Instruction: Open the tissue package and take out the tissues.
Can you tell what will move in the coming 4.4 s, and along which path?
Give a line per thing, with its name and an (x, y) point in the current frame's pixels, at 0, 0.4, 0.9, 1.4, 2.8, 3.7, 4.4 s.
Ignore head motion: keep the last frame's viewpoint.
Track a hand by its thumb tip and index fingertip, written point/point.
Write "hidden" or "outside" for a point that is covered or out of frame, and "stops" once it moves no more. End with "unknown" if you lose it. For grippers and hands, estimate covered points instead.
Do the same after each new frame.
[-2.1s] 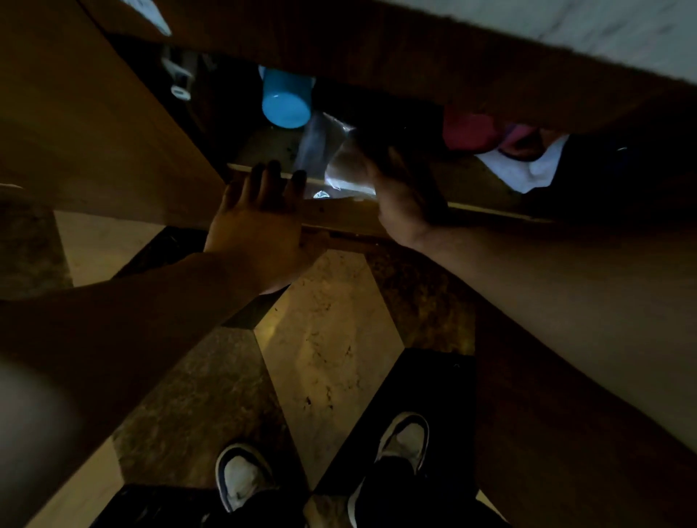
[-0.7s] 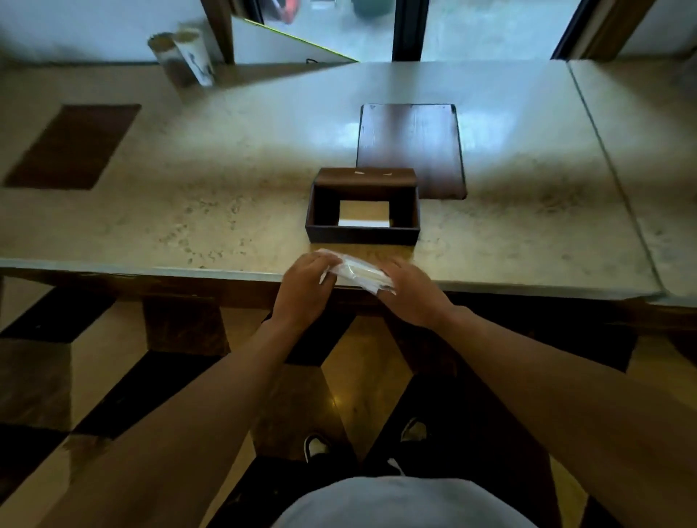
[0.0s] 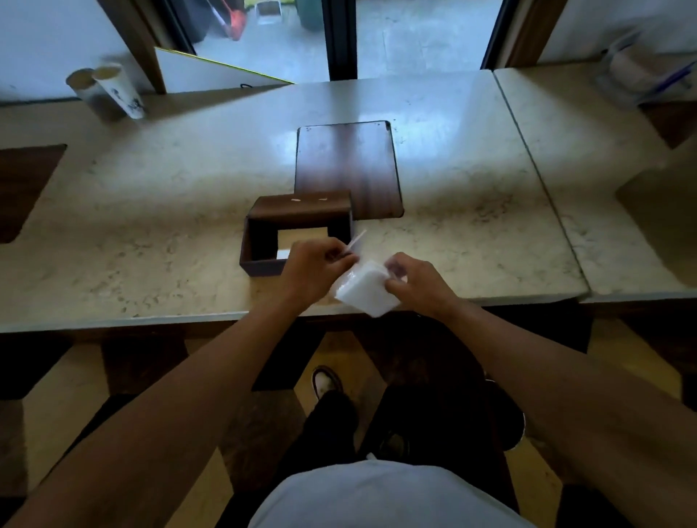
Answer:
clear plastic zip bag: (363, 281) (382, 237) (383, 208) (395, 209) (395, 205) (399, 203) (400, 193)
stack of white tissues: (367, 290) (382, 253) (381, 224) (395, 218) (395, 218) (398, 215) (399, 198)
left hand: (356, 257)/(351, 255) (377, 213)/(382, 224) (386, 186)/(389, 194) (397, 179)/(397, 190) (394, 190)/(392, 200) (399, 183)/(405, 196) (384, 185)/(367, 188)
right hand: (387, 280)/(387, 268) (395, 239)/(399, 226) (388, 188)/(392, 193) (400, 186)/(399, 194) (400, 194)/(398, 200) (404, 184)/(403, 197) (424, 182)/(438, 191)

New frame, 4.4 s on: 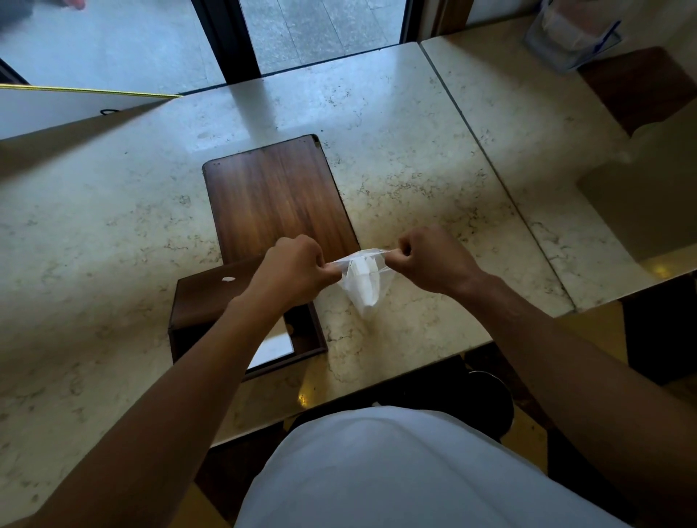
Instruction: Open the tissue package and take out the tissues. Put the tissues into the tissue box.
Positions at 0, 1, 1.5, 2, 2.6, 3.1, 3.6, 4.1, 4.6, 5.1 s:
clear plastic zip bag: (365, 278) (366, 270) (353, 273) (355, 284) (364, 291) (363, 288) (339, 252) (333, 224) (334, 219) (326, 223)
stack of white tissues: (366, 284) (367, 281) (355, 281) (352, 288) (359, 291) (360, 287) (431, 255) (450, 264) (420, 267) (394, 279)
left hand: (341, 269)/(322, 281) (358, 261)/(362, 275) (347, 277)/(353, 301) (323, 261)/(368, 284) (350, 266)/(373, 278) (351, 267)/(372, 278) (323, 239)/(332, 237) (315, 207)/(327, 209) (326, 216)/(323, 213) (311, 210)/(305, 216)
right hand: (390, 253)/(412, 268) (370, 263)/(376, 266) (363, 284)/(379, 280) (369, 297)/(370, 282) (359, 306)/(374, 283) (366, 291)/(379, 285) (445, 260)/(445, 262) (457, 270)/(454, 270) (425, 272)/(422, 274) (401, 281)/(398, 285)

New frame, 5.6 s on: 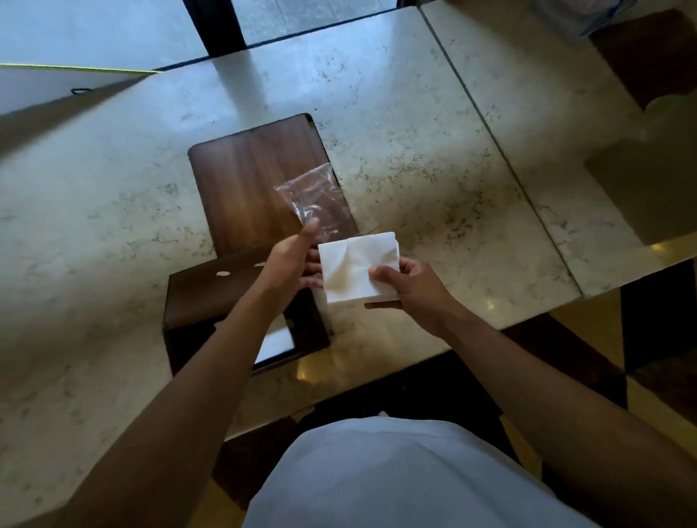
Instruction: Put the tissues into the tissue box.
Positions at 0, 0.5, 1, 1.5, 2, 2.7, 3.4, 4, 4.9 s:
stack of white tissues: (359, 268) (286, 304) (285, 349) (241, 337) (250, 336) stops
left hand: (323, 230)/(327, 246) (288, 308)/(283, 296) (256, 361)/(252, 354) (218, 345)/(195, 318) (221, 342)/(203, 331) (226, 340)/(213, 334) (200, 324)/(192, 319) (163, 315)/(157, 310) (295, 246)/(289, 244)
right hand: (369, 271)/(366, 272) (297, 305)/(296, 295) (287, 346)/(294, 334) (255, 320)/(261, 317) (269, 320)/(278, 311) (271, 320)/(283, 316) (273, 285)/(278, 294) (307, 264)/(306, 267) (352, 237)/(354, 239)

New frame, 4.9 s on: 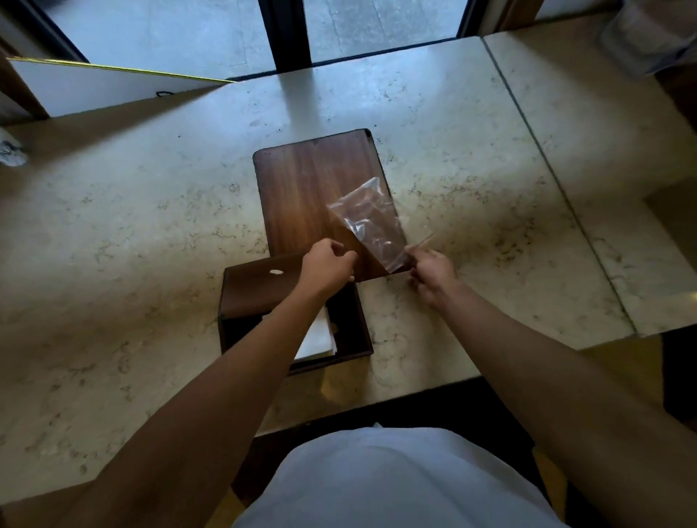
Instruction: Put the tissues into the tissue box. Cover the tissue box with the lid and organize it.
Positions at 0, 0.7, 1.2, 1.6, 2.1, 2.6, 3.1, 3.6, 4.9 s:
clear plastic zip bag: (371, 223) (458, 272) stops
stack of white tissues: (314, 335) (314, 335) (314, 335) (314, 335) (314, 335) (314, 335) hidden hidden (298, 300)
dark brown tissue box with hinged lid: (292, 316) (292, 316) (292, 316) (292, 316) (291, 320) (289, 343) (292, 341) (292, 339) (297, 308)
left hand: (351, 252)/(344, 249) (429, 287)/(429, 286) (325, 270)/(332, 271) (207, 302)/(209, 311) (213, 304)/(216, 289) (203, 322)/(214, 324) (219, 350)/(216, 328) (229, 326)/(238, 334) (230, 336)/(219, 304)
right hand: (403, 250)/(406, 252) (471, 314)/(466, 331) (373, 280)/(369, 294) (343, 262)/(346, 275) (347, 268)/(348, 254) (352, 281)/(348, 290) (355, 310)/(358, 291) (353, 285)/(354, 302) (360, 305)/(366, 270)

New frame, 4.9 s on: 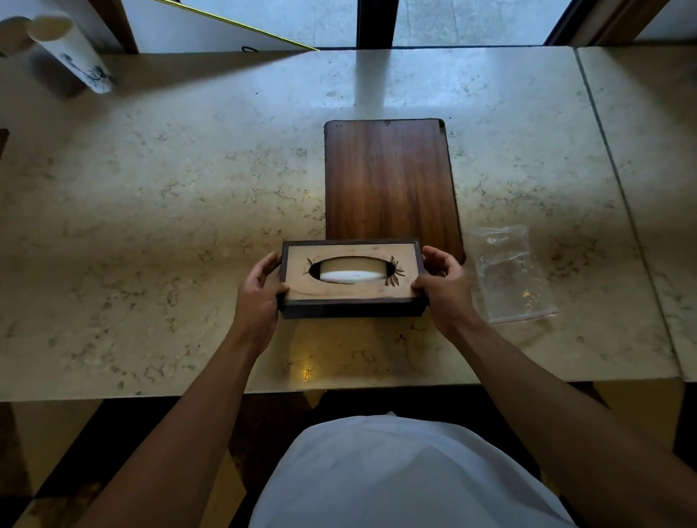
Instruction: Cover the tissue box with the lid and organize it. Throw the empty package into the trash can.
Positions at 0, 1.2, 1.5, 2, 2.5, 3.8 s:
stack of white tissues: (352, 271) (351, 285) (351, 286) (361, 288) stops
left hand: (283, 291)/(277, 259) (293, 297)/(281, 265) (293, 297)/(280, 265) (315, 255)/(295, 227) (397, 250)/(387, 219) (498, 313)/(493, 308)
right hand: (413, 288)/(424, 255) (409, 282)/(418, 258) (409, 282)/(418, 259) (419, 266)/(433, 245) (470, 270)/(482, 252) (556, 309)/(555, 315)

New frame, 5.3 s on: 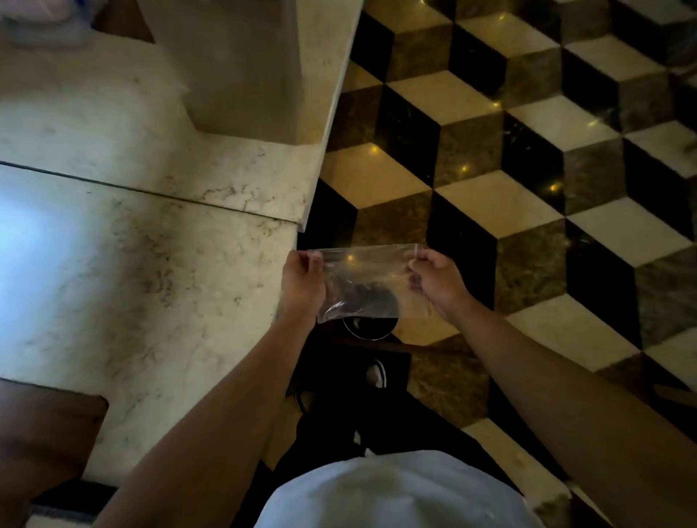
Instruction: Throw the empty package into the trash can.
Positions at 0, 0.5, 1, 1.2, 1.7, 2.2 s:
clear plastic zip bag: (368, 282) (387, 292) (376, 304) (379, 304) (376, 296) (374, 299)
left hand: (313, 252)/(318, 263) (358, 294)/(354, 284) (359, 295)/(356, 294) (370, 293)/(366, 292) (372, 297)/(368, 298) (380, 318)/(379, 308)
right hand: (413, 264)/(406, 261) (415, 285)/(415, 277) (388, 299)/(394, 298) (385, 300)/(392, 297) (381, 287)/(385, 292) (381, 301)/(377, 300)

